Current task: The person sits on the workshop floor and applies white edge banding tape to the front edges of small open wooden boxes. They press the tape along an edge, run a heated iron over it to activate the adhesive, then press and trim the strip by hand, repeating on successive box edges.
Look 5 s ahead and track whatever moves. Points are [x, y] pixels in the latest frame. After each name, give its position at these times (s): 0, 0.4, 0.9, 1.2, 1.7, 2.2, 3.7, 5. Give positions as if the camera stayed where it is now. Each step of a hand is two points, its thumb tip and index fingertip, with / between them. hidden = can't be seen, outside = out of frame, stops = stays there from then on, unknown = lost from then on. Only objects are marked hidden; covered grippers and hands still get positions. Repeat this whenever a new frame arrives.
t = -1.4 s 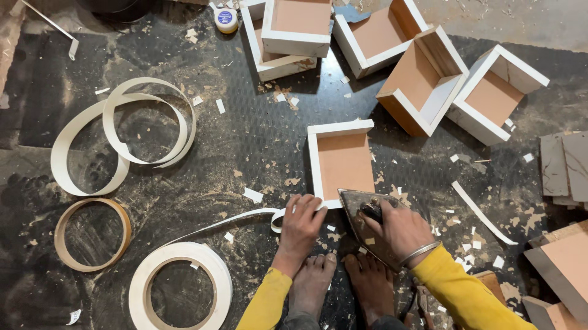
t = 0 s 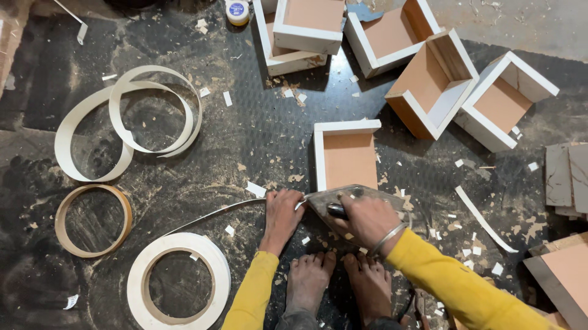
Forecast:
metal clothes iron with black handle: [354, 211] [381, 212] [374, 206] [360, 204] [391, 206] [352, 202] [464, 265] [504, 311]
right hand: [336, 219]/[350, 203] [373, 218]/[378, 202] [360, 219]/[361, 194] [339, 217]/[353, 198] [376, 218]/[385, 201] [330, 216]/[344, 199] [459, 262]/[463, 249] [337, 219]/[323, 200]

